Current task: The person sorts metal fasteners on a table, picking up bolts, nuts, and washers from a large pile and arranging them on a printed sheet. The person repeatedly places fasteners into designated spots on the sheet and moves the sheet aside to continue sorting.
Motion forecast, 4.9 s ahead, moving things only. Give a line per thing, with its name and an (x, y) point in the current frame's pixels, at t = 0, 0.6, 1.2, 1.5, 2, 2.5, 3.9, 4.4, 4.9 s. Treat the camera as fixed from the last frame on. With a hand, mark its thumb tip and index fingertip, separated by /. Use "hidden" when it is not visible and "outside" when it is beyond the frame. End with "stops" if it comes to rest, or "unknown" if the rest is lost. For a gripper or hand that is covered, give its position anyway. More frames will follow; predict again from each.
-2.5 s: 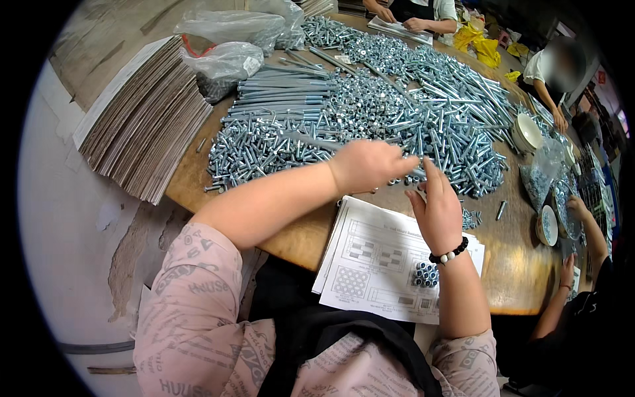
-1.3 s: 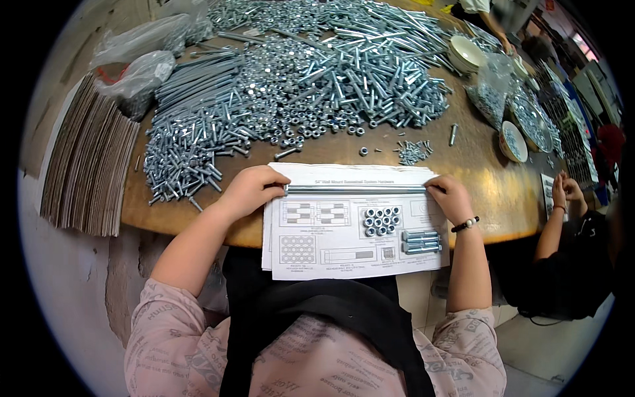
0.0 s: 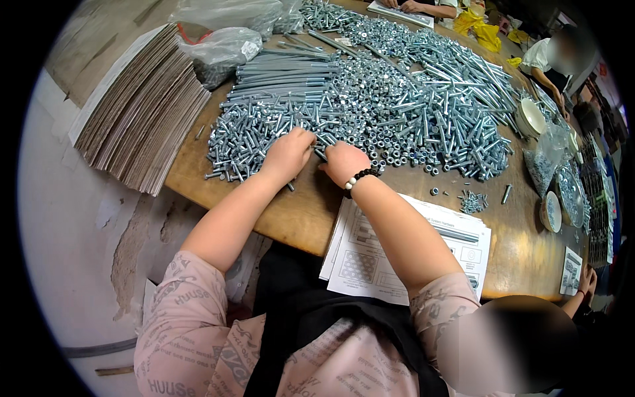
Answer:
bunch of short hex bolts: (319, 152) (359, 174) (371, 226) (370, 234) stops
bunch of short hex bolts: hidden hidden hidden hidden hidden hidden (312, 137) (419, 233) (417, 249)
left hand: (309, 150)/(314, 140) (317, 140)/(316, 142) (359, 244)/(363, 233) (358, 244)/(365, 222) (362, 246)/(372, 225) (365, 246)/(371, 224) (310, 144)/(308, 135) (398, 255)/(410, 249) (392, 253)/(403, 237)
right hand: (327, 162)/(332, 159) (374, 171)/(368, 168) (378, 217)/(381, 211) (379, 233)/(384, 229) (388, 248)/(393, 238) (388, 224)/(391, 220) (378, 149)/(380, 144) (416, 233)/(421, 229) (407, 268)/(405, 264)

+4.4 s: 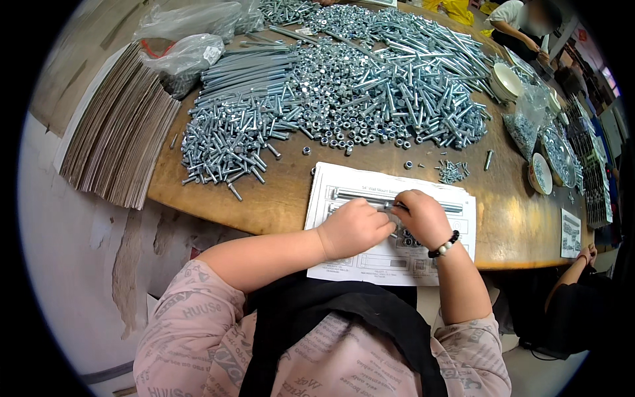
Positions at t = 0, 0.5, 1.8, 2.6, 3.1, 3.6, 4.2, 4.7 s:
printed hardware sheet: (393, 228) (393, 228) (393, 228) (393, 231) (434, 247) (484, 262) (510, 252) (516, 249)
bunch of short hex bolts: (390, 208) (386, 225) (384, 223) (517, 237) stops
cluster of steel lock nuts: (410, 236) (410, 236) (415, 232) (531, 243) stops
left hand: (377, 234)/(389, 227) (372, 234)/(381, 216) (373, 230)/(379, 215) (308, 210)/(315, 190) (377, 218)/(380, 202) (434, 251)/(447, 229) (368, 197)/(381, 176) (355, 138)/(363, 122)
right hand: (394, 210)/(399, 206) (390, 247)/(387, 243) (422, 233)/(424, 226) (467, 276)/(466, 264) (498, 287)/(494, 274) (499, 289)/(496, 273) (520, 279)/(516, 266) (513, 203)/(514, 194)

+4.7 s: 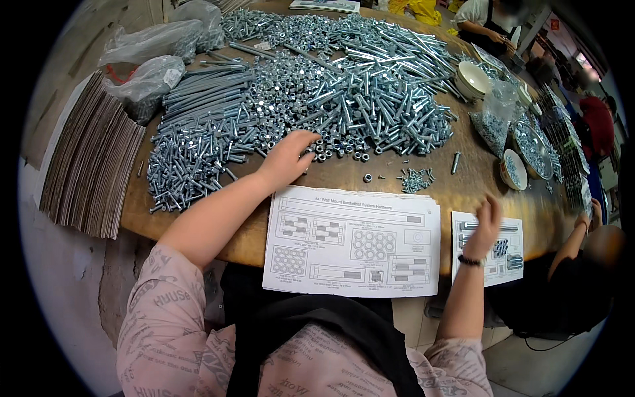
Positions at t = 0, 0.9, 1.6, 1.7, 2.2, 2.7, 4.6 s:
bunch of medium hex bolts: hidden (326, 115) (385, 207) (403, 244) (408, 270) (411, 274) hidden
bunch of medium hex bolts: hidden (365, 109) (423, 212) (431, 226) (423, 262) (419, 265) hidden
left hand: (310, 156)/(317, 137) (328, 122)/(319, 116) (365, 211)/(370, 202) (381, 245)/(384, 238) (393, 274)/(401, 257) (398, 280)/(409, 261) (279, 175)/(280, 164)
right hand: (484, 204)/(484, 194) (363, 131)/(361, 127) (421, 219)/(416, 217) (428, 236)/(425, 232) (427, 273)/(432, 260) (416, 278)/(419, 271) (307, 172)/(311, 160)

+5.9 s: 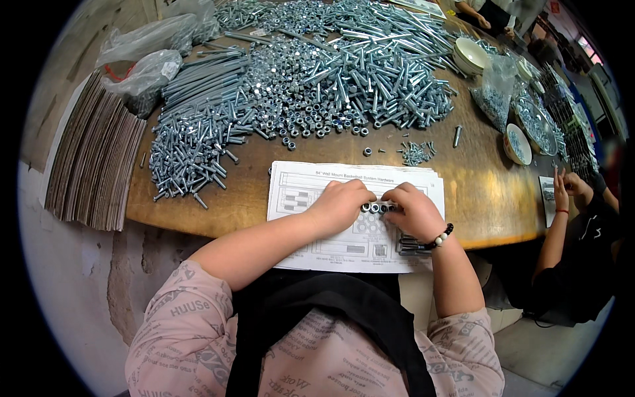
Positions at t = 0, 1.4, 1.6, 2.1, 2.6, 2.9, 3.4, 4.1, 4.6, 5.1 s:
handful of steel lock nuts: hidden (350, 203) (365, 223) (374, 217) (371, 219) (371, 219) (371, 219) (371, 219) (371, 219) hidden
handful of steel lock nuts: hidden (401, 206) (389, 225) (387, 217) (387, 219) (387, 219) (387, 219) (387, 219) (387, 219) hidden
handful of steel lock nuts: hidden hidden hidden hidden hidden hidden (326, 135) (321, 144) (366, 232) (377, 226)
handful of steel lock nuts: hidden hidden hidden hidden hidden hidden (339, 146) (349, 143) (388, 234) (388, 227)
left hand: (359, 203)/(371, 199) (346, 208)/(349, 196) (359, 229)/(364, 216) (370, 227)/(377, 206) (341, 179)/(340, 155) (304, 146)/(309, 129) (323, 150)/(323, 134) (321, 150)/(321, 142) (361, 239)/(366, 228) (372, 234)/(375, 219)
right hand: (389, 213)/(387, 200) (399, 214)/(397, 202) (392, 232)/(388, 219) (387, 226)/(388, 206) (381, 187)/(381, 170) (349, 140)/(352, 133) (343, 152)/(342, 141) (347, 151)/(350, 142) (389, 240)/(394, 230) (390, 234)/(396, 227)

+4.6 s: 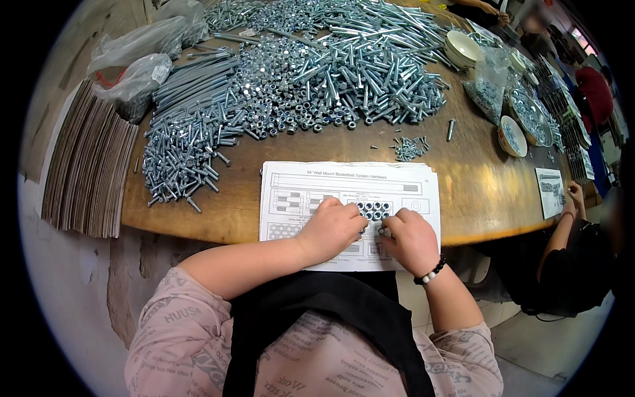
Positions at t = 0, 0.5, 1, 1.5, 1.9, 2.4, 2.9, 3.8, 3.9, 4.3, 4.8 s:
bunch of short hex bolts: hidden hidden hidden (228, 155) (236, 140) (279, 165) (293, 200) (301, 204) stops
left hand: (357, 237)/(361, 226) (368, 232)/(370, 217) (242, 186)/(240, 173) (216, 177)/(217, 170) (215, 164)/(217, 153) (265, 190)/(266, 181) (287, 211)/(290, 186) (294, 216)/(299, 191) (294, 216)/(299, 192) (295, 216)/(299, 193) (212, 152)/(213, 135)
right hand: (384, 237)/(389, 227) (386, 231)/(391, 225) (314, 191)/(315, 185) (236, 159)/(241, 153) (252, 128)/(254, 125) (282, 146)/(282, 136) (298, 201)/(299, 190) (314, 219)/(320, 212) (313, 215)/(320, 209) (316, 199)/(318, 193) (250, 147)/(253, 136)

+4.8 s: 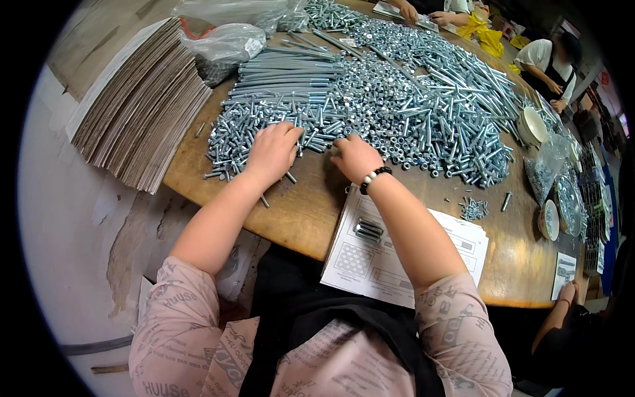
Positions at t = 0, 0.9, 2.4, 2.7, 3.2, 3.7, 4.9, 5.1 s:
bunch of short hex bolts: hidden (343, 158) (408, 240) (405, 244) (406, 243) (402, 244) (398, 240) (398, 240)
left hand: (297, 151)/(304, 134) (286, 164)/(284, 166) (393, 244)/(401, 230) (394, 244)/(402, 230) (391, 250)/(402, 233) (389, 246)/(397, 233) (298, 108)/(297, 96) (300, 103)/(298, 96)
right hand: (335, 160)/(340, 150) (347, 165)/(352, 157) (414, 245)/(418, 241) (404, 259)/(407, 251) (412, 253)/(415, 249) (425, 247)/(427, 242) (415, 240)/(419, 232) (418, 238)/(421, 230)

